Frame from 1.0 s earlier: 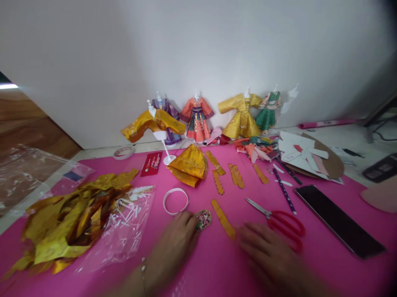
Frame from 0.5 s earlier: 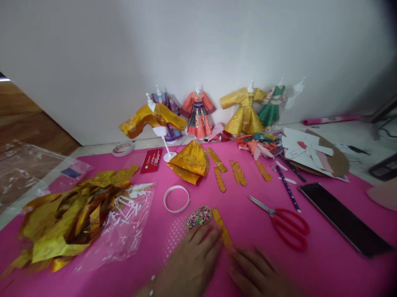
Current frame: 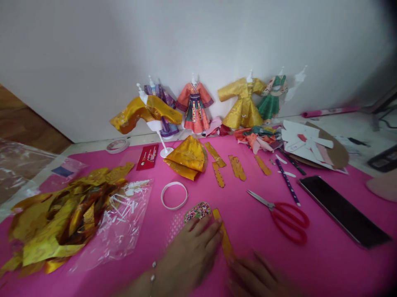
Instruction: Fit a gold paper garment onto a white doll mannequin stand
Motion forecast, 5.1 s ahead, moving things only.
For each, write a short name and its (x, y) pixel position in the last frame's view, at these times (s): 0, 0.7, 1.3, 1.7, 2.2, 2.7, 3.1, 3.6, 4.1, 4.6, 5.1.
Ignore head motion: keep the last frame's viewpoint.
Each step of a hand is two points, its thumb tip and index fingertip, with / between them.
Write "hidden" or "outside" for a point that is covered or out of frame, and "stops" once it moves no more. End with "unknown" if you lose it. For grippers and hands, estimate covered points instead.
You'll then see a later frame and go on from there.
long gold paper strip: (223, 236) (223, 234) (224, 232) (224, 232) (224, 231) (223, 226) stops
left hand: (219, 251)/(225, 232) (224, 265)/(229, 255) (223, 267)/(230, 258) (222, 263)/(229, 251) (224, 265)/(226, 248) (220, 255)/(226, 244) (224, 264)/(231, 256) (224, 263)/(231, 253) (222, 261)/(231, 254) (224, 269)/(230, 256) (225, 279)/(228, 247)
right hand: (243, 289)/(227, 286) (241, 228)/(220, 220) (239, 228)/(222, 225) (242, 225)/(225, 221) (238, 226)/(223, 223) (236, 227)/(221, 222) (239, 229)/(222, 216) (240, 225)/(222, 214) (238, 226)/(220, 215) (242, 227)/(222, 215) (241, 228)/(222, 222)

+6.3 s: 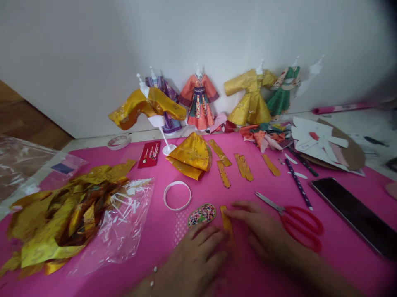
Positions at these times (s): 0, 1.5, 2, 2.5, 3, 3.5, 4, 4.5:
white tape roll: (177, 196) (177, 196) (177, 196) (177, 196) (176, 200) (203, 242) (246, 279) outside
right hand: (252, 229)/(229, 215) (255, 234)/(238, 235) (255, 235)/(239, 236) (255, 234)/(240, 238) (257, 231)/(241, 235) (270, 233)/(251, 238) (270, 280)/(245, 251) (265, 286)/(242, 265)

